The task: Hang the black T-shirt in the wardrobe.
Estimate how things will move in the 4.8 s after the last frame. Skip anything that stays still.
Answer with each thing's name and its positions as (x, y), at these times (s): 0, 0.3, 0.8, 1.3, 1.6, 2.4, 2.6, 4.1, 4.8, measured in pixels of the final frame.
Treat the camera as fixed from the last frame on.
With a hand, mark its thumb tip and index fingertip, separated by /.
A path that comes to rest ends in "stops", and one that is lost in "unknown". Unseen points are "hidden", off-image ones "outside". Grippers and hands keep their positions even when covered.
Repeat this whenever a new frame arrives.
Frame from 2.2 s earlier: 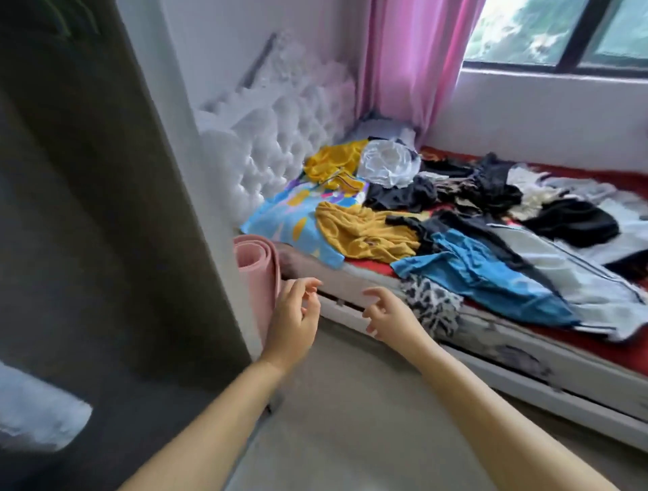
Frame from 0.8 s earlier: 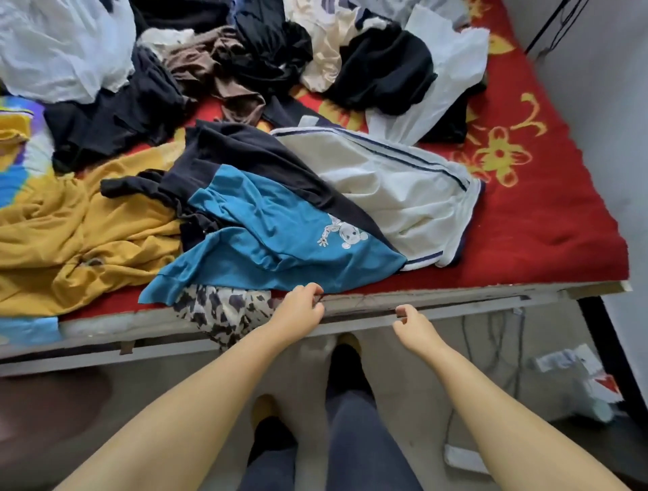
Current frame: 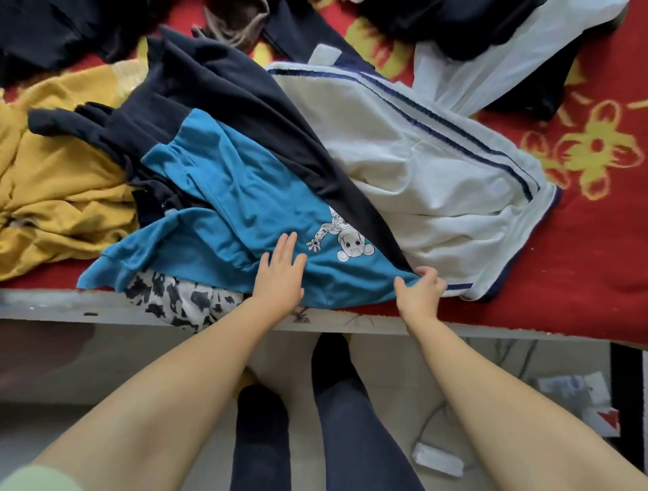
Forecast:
black and teal printed shirt: (258, 192) (250, 192) (151, 224) (20, 442) outside outside outside outside hidden
left hand: (301, 284)/(300, 251) (279, 264)/(275, 268) (21, 382)/(19, 389) unknown
right hand: (398, 277)/(414, 270) (356, 278)/(355, 275) outside/(19, 401) unknown

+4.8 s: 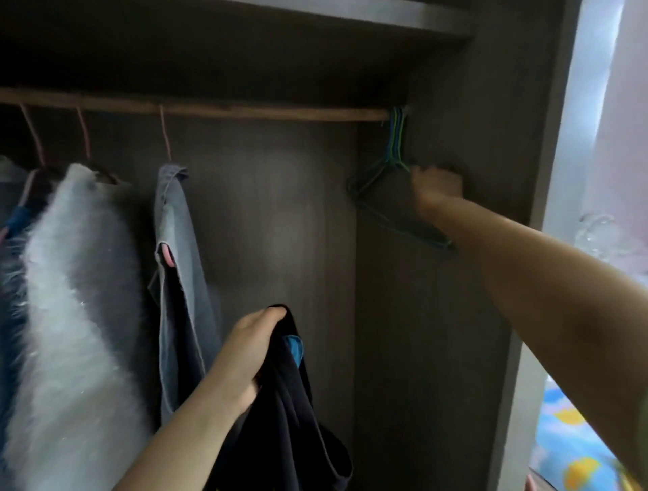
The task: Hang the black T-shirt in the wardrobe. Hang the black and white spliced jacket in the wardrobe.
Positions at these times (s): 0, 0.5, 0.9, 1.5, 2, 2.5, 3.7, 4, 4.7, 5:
black and teal printed shirt: (283, 425) (309, 413) (283, 465) outside (353, 475) (342, 369) (228, 295) (193, 275) hidden hidden
blue wire hanger: (400, 197) (367, 192) (349, 313) (313, 428) (328, 364) (286, 267) (179, 166) (179, 166) hidden hidden
left hand: (282, 302)/(290, 307) (283, 301)/(286, 304) (290, 347)/(295, 356) (206, 345)/(210, 351) (267, 371)/(275, 353) (283, 272)/(275, 287) (246, 248)/(243, 227) (262, 300)/(279, 272) outside outside
right hand: (421, 177)/(419, 168) (389, 226)/(392, 218) (399, 292)/(378, 299) (328, 423)/(318, 453) (326, 351)/(311, 351) (363, 304)/(356, 312) (258, 210)/(255, 209) (321, 294)/(328, 287) outside unknown

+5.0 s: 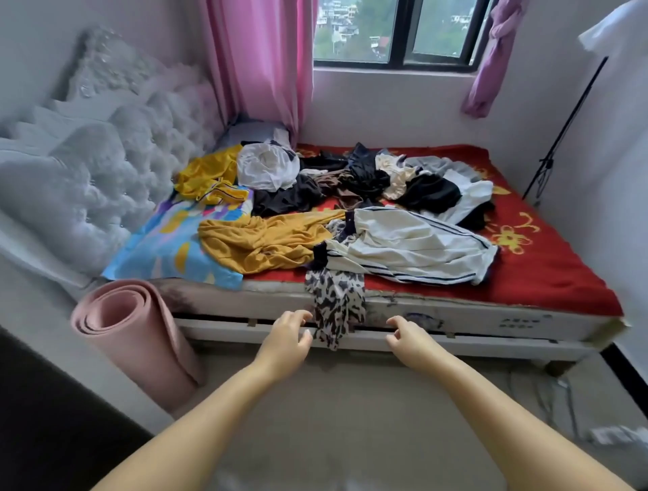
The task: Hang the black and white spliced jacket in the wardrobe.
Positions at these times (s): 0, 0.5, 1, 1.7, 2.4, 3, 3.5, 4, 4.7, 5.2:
black and white jacket: (415, 246) (415, 246) (415, 246) (404, 250) (417, 226) (415, 207) (386, 237) (380, 298) outside outside
left hand: (307, 326)/(311, 311) (361, 264)/(362, 256) (420, 247)/(422, 244) (463, 288)/(462, 264) (437, 226)/(442, 224) unknown
right hand: (386, 331)/(386, 319) (432, 290)/(432, 286) (470, 277)/(470, 279) (478, 268)/(491, 276) (453, 202)/(451, 198) (455, 173)/(466, 150) (443, 160)/(439, 162) (394, 177)/(405, 188) (192, 365)/(203, 390) outside

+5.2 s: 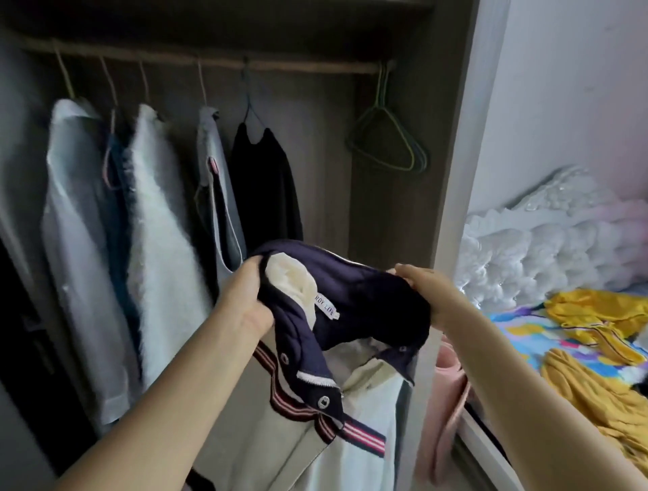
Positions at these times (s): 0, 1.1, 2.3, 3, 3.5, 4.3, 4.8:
black and white jacket: (324, 375) (333, 282) (330, 382) (395, 407) (428, 445) outside (453, 433)
lime green wire hanger: (383, 140) (361, 135) (343, 306) (428, 342) (479, 438) (521, 438) (454, 341)
left hand: (277, 255)/(286, 255) (311, 216)/(319, 219) (307, 268)/(311, 265) (350, 270)/(353, 267) (390, 325)/(402, 329) (451, 386)/(469, 386) (410, 352)/(419, 315)
right hand: (390, 268)/(381, 279) (378, 164)/(381, 164) (363, 313)/(340, 312) (443, 348)/(453, 396) (495, 444)/(505, 468) (489, 416)/(505, 462) (430, 334)/(427, 350)

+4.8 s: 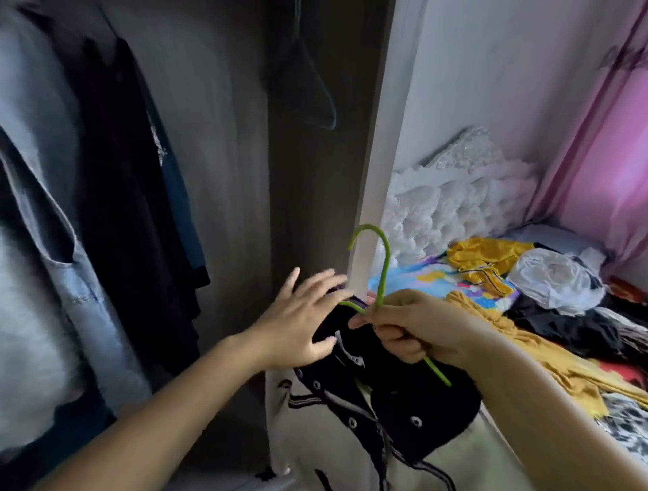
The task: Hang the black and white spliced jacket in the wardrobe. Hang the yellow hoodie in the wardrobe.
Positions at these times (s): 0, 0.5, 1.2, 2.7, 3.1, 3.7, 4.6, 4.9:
black and white jacket: (380, 415) (248, 242) (186, 152) hidden hidden hidden hidden hidden
yellow hoodie: (562, 362) (562, 362) (562, 362) (562, 362) (562, 362) (562, 362) (504, 333) (518, 318)
lime green wire hanger: (380, 319) (283, 174) (140, 13) hidden hidden hidden hidden hidden
left hand: (335, 330)/(344, 289) (255, 162)/(243, 176) (153, 101)/(150, 90) (526, 372)/(527, 364) (533, 394)/(530, 391) (490, 335)/(488, 336) (453, 312)/(442, 310) (487, 309)/(481, 302)
right hand: (355, 318)/(353, 333) (303, 223)/(293, 204) (141, 43)/(144, 47) (593, 439)/(596, 434) (604, 459)/(600, 459) (557, 382)/(553, 388) (461, 309)/(466, 310) (470, 301)/(472, 305)

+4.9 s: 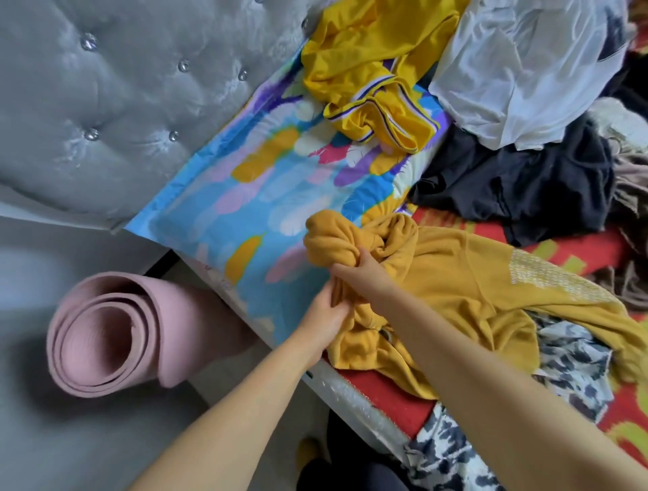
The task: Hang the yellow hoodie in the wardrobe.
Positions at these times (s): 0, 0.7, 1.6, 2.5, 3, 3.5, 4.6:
yellow hoodie: (425, 294) outside outside hidden hidden hidden hidden
left hand: (357, 292)/(350, 264) (266, 422)/(246, 345) unknown

